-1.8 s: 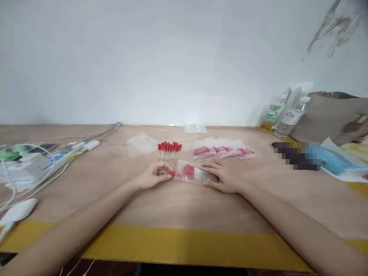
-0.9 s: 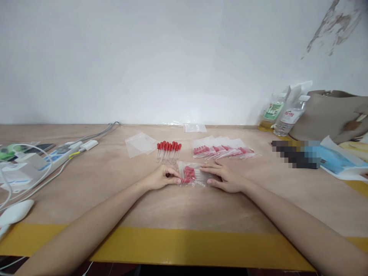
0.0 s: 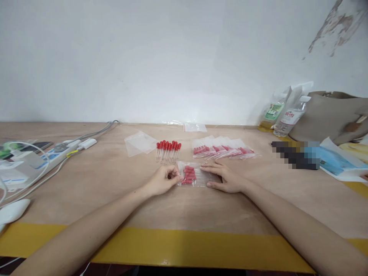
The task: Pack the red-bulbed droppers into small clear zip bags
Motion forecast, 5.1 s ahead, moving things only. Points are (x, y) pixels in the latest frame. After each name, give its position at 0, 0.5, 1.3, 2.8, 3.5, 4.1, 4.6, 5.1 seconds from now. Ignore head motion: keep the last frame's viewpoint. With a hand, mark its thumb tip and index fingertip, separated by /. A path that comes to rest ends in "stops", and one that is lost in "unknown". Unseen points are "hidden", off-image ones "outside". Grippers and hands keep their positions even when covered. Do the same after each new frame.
small clear zip bag: (197, 175) (194, 175) (196, 176) (193, 148) stops
small clear zip bag: (137, 143) (137, 143) (137, 143) (137, 143) (197, 173) (194, 175) (195, 175) (196, 172)
left hand: (185, 177)/(177, 180) (183, 177)/(176, 179) (181, 174)/(179, 160) (146, 147)/(140, 146) (190, 162)/(192, 166) (174, 180)/(179, 179) (180, 189)/(192, 180) (165, 152)/(163, 152)
right hand: (208, 186)/(200, 168) (208, 186)/(200, 170) (194, 172)/(194, 168) (213, 167)/(211, 167) (212, 166)/(211, 167) (199, 184)/(191, 173) (200, 178)/(194, 166) (201, 179)/(197, 166)

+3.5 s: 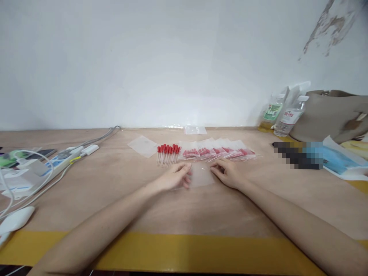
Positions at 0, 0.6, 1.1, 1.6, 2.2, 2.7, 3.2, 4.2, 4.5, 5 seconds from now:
small clear zip bag: (198, 176) (195, 178) (197, 178) (197, 176) (197, 176) (196, 176) (197, 178) (193, 181) stops
red-bulbed dropper: (158, 154) (158, 154) (158, 154) (158, 153) (159, 147) (167, 165) (187, 178) stops
left hand: (191, 165)/(193, 170) (175, 184)/(181, 183) (182, 193)/(194, 183) (166, 156)/(164, 156) (159, 136)/(159, 142) (160, 158)/(159, 161) (180, 179)/(182, 177) (179, 178)/(179, 166) (167, 150)/(165, 150) (160, 139)/(159, 143)
right hand: (213, 169)/(212, 170) (201, 187)/(193, 176) (202, 181)/(195, 169) (202, 182)/(198, 169) (202, 182)/(198, 168) (202, 182)/(198, 169) (200, 184)/(196, 170) (207, 185)/(201, 171) stops

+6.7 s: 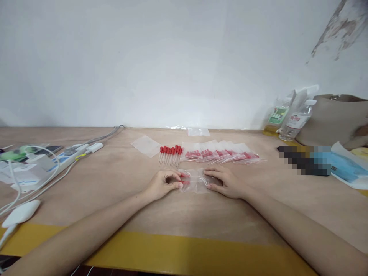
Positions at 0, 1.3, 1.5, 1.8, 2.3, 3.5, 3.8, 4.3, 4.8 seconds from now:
red-bulbed dropper: hidden (160, 154) (160, 154) (161, 154) (163, 153) (190, 179) (193, 177) stops
left hand: (183, 185)/(181, 183) (183, 184)/(187, 178) (182, 181)/(182, 182) (165, 152)/(162, 153) (165, 143)/(163, 145) (182, 178)/(179, 175) (183, 177)/(180, 177) (156, 150)/(152, 146) (149, 149)/(145, 144)

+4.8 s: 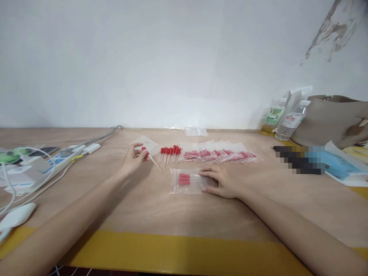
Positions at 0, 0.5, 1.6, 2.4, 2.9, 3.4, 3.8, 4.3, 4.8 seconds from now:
red-bulbed dropper: (151, 158) (160, 171) (168, 183) (187, 188) (187, 186) stops
red-bulbed dropper: hidden (161, 155) (161, 155) (161, 155) (161, 155) (164, 153) (159, 153) (165, 175) (164, 179)
left hand: (147, 149)/(143, 145) (157, 167)/(153, 163) (164, 184)/(159, 180) (181, 186)/(174, 186) (178, 185)/(173, 182) (171, 156)/(166, 152) (161, 153)/(154, 142) (168, 175)/(161, 167) (167, 180)/(158, 179)

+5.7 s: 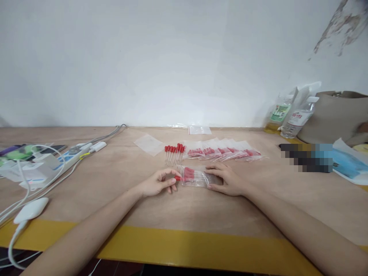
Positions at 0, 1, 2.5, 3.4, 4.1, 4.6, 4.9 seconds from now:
small clear zip bag: (197, 177) (196, 178) (191, 178) (188, 186) (197, 151) stops
small clear zip bag: (149, 144) (149, 144) (149, 144) (149, 144) (149, 144) (148, 144) (143, 152)
red-bulbed dropper: (185, 180) (189, 181) (188, 182) (189, 193) hidden hidden hidden
left hand: (178, 180)/(181, 178) (180, 183)/(185, 181) (174, 176)/(171, 169) (179, 183)/(172, 178) (201, 147)/(200, 144) (153, 149)/(150, 150) (152, 148)/(150, 153)
right hand: (210, 187)/(203, 172) (210, 190)/(203, 172) (212, 191)/(204, 172) (207, 186)/(200, 172) (211, 174)/(207, 170) stops

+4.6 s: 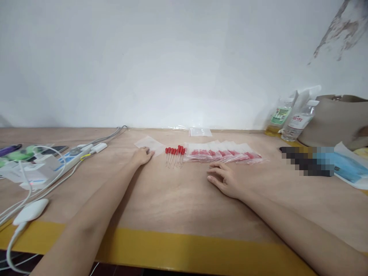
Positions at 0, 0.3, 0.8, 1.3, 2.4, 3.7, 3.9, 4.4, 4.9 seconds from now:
small clear zip bag: (149, 146) (145, 154) (183, 180) (196, 183) (201, 177) (201, 181) stops
red-bulbed dropper: hidden hidden (167, 155) (167, 155) (167, 155) (168, 157) (169, 173) (186, 180) (197, 184)
left hand: (154, 151)/(151, 152) (153, 150)/(151, 155) (184, 201)/(191, 184) (179, 177)/(182, 174) (184, 195)/(194, 184) (161, 146)/(158, 149) (161, 164)/(158, 165) (184, 181)/(178, 178) (189, 187)/(183, 188)
right hand: (211, 178)/(207, 173) (211, 178)/(207, 173) (210, 177)/(206, 173) (206, 189)/(198, 177) (209, 182)/(202, 169) (208, 191)/(202, 172) (208, 191)/(202, 172) (205, 191)/(200, 171) (216, 193)/(209, 173)

